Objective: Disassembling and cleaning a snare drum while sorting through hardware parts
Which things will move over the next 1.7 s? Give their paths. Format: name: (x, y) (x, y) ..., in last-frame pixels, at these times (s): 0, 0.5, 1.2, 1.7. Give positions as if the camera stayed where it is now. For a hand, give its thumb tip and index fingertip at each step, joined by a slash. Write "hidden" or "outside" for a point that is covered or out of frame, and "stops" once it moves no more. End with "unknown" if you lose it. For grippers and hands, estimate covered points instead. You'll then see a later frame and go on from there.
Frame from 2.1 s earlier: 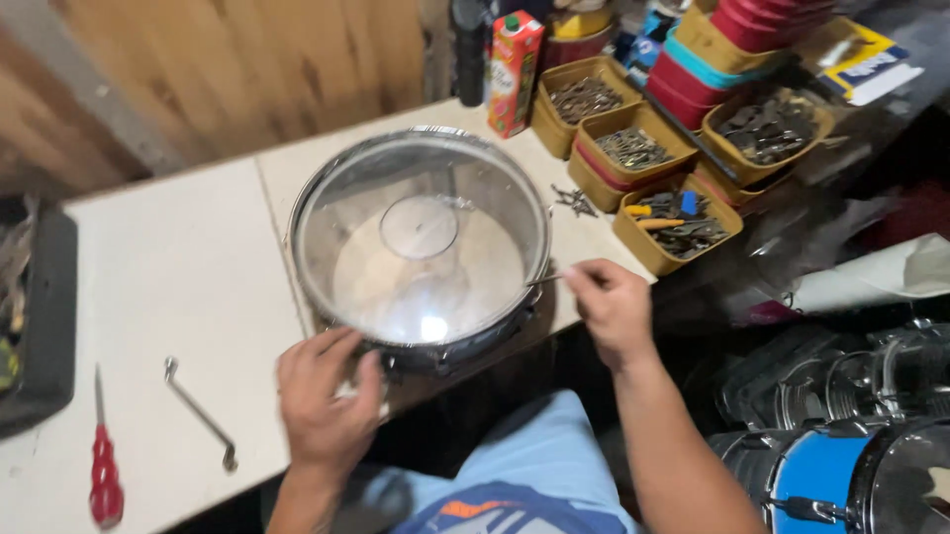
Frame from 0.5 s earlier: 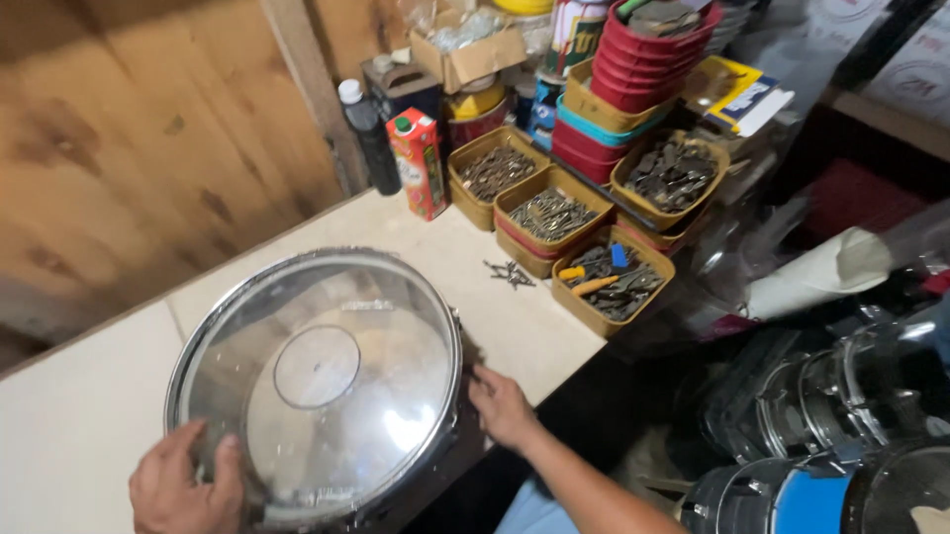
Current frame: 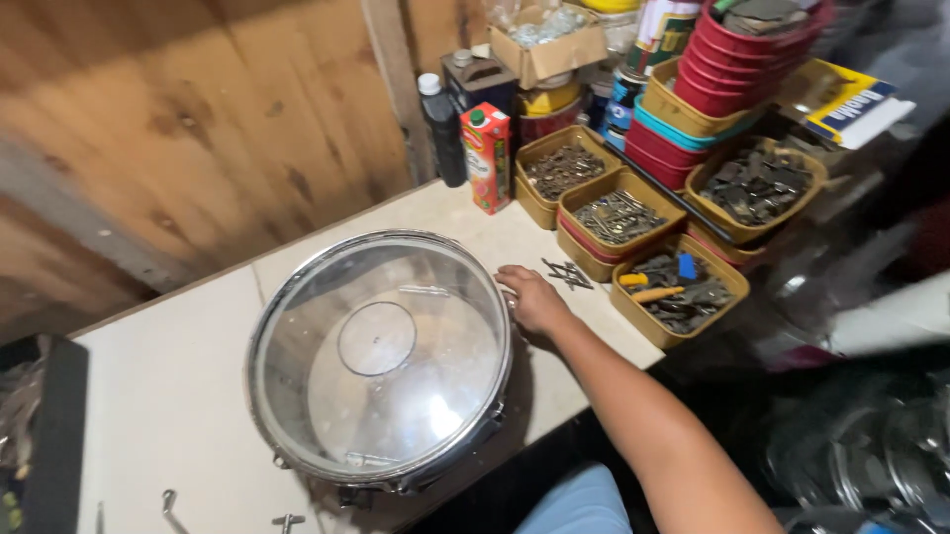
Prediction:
right hand: (504, 294)/(492, 278) (494, 291)/(486, 282) (527, 396)/(521, 373) (492, 434)/(503, 435)

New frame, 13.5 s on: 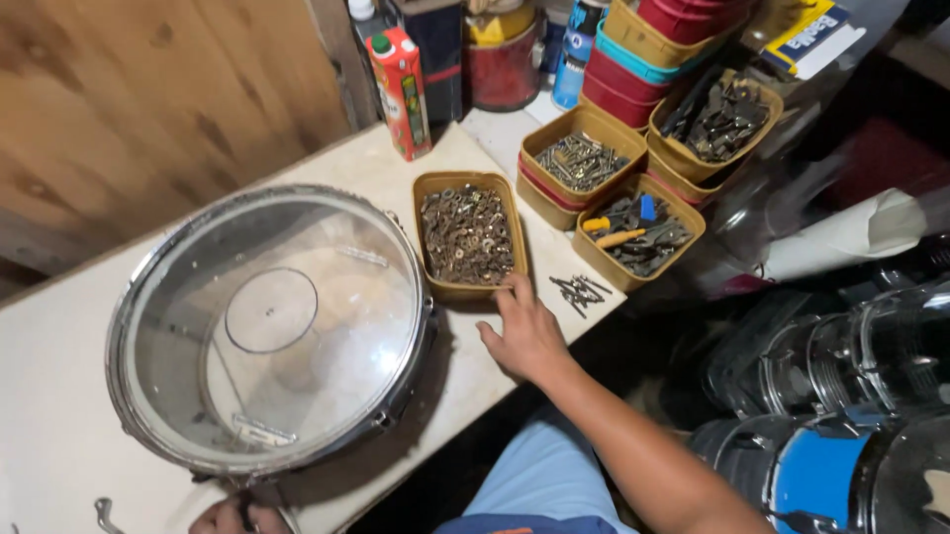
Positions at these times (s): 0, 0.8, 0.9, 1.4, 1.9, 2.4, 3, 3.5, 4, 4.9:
tan tub of rusty washers and nuts: (469, 234) (488, 279) stops
right hand: (479, 326)/(498, 304) (542, 352)/(542, 337) (574, 330)/(574, 316) (601, 350)/(605, 340) (608, 381)/(611, 372) (563, 335)/(561, 323) (496, 289)/(477, 275) (494, 288)/(480, 272) (491, 291)/(474, 285) (464, 319)/(478, 305)

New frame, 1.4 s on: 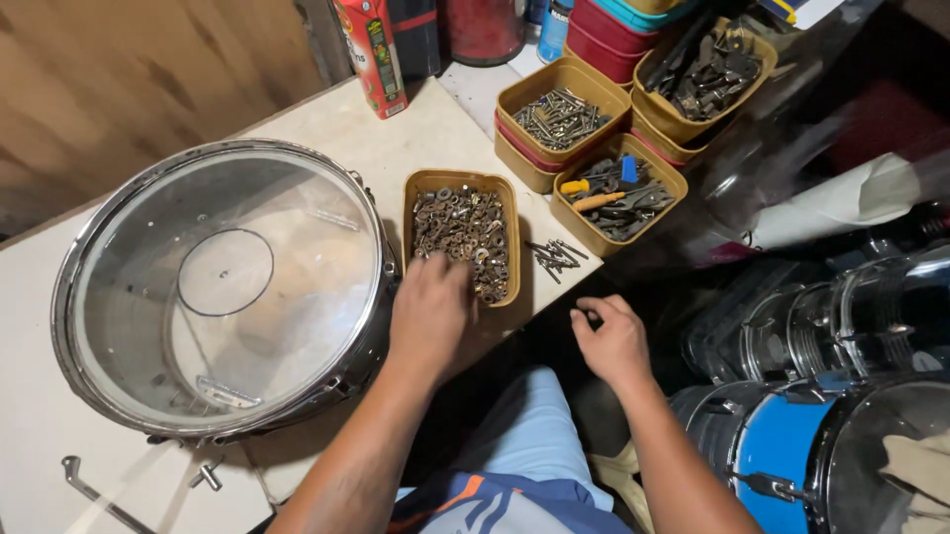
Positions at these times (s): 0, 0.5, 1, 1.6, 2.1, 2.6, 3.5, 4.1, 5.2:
left hand: (459, 284)/(466, 276) (494, 322)/(484, 301) (437, 385)/(438, 365) stops
right hand: (575, 315)/(580, 305) (583, 346)/(586, 337) (532, 299)/(531, 286) (466, 252)/(447, 236) (465, 251)/(451, 233) (461, 253)/(445, 247) (435, 283)/(449, 269) (472, 238)/(482, 236) (437, 294)/(441, 264)

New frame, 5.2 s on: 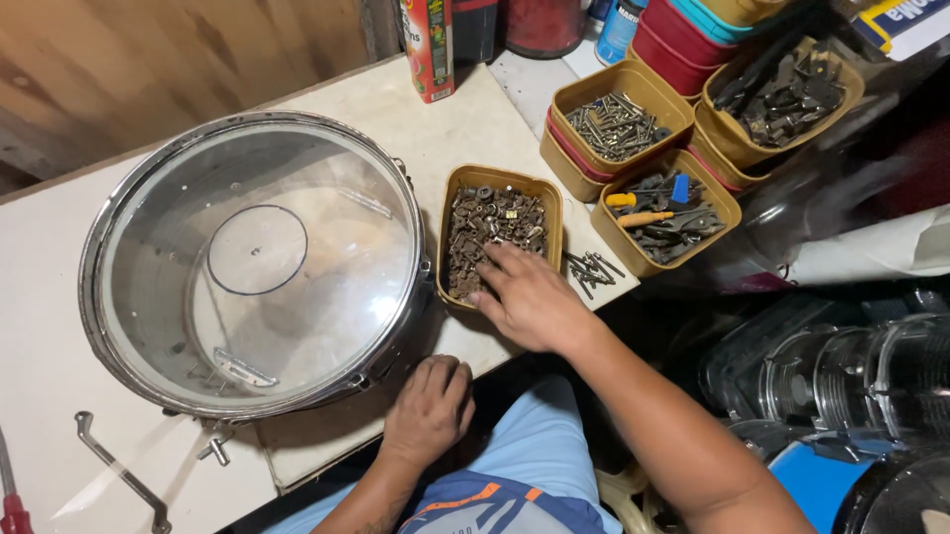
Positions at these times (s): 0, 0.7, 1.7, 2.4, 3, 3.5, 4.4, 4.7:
small metal washer: hidden hidden hidden hidden hidden (496, 398) (465, 372) (466, 373)
left hand: (466, 389)/(466, 366) (467, 389)/(466, 365) (466, 394)/(466, 365) (465, 391)/(464, 366) (466, 383)/(465, 364) (501, 414)/(500, 393) (468, 376)/(466, 367) (466, 380)/(465, 371)
right hand: (472, 297)/(477, 265) (454, 340)/(467, 286) (505, 286)/(508, 292) (500, 255)/(514, 249) (501, 292)/(502, 287) (496, 396)/(500, 409) (547, 354)/(544, 352) (588, 286)/(586, 282)

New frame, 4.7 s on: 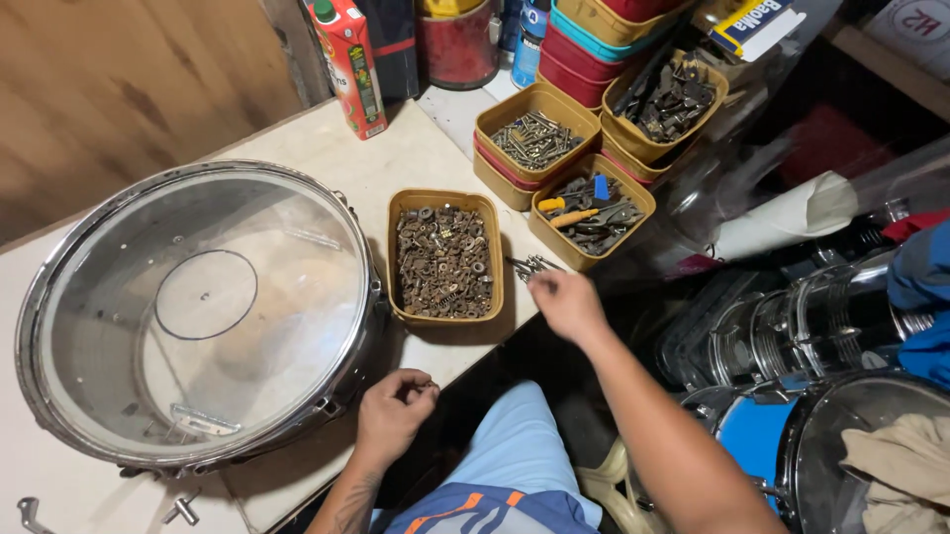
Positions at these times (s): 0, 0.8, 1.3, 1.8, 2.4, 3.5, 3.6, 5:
metal tension rod: hidden hidden (517, 308) (522, 300) (521, 311) (478, 399) (478, 400) (525, 294)
small metal washer: (432, 386) hidden hidden hidden hidden (462, 399) (462, 400) hidden
left hand: (433, 392)/(431, 384) (433, 390)/(428, 386) (432, 388)/(429, 383) (431, 391)/(426, 385) (432, 391)/(427, 385) (469, 412)/(461, 393) (468, 411)/(462, 392) (417, 384)/(410, 367)
right hand: (533, 285)/(532, 283) (529, 267)/(546, 267) (544, 305)/(537, 304) (525, 307)/(522, 315) (527, 320)/(527, 326) (492, 403)/(490, 400) (490, 404)/(489, 403) (520, 298)/(526, 292)

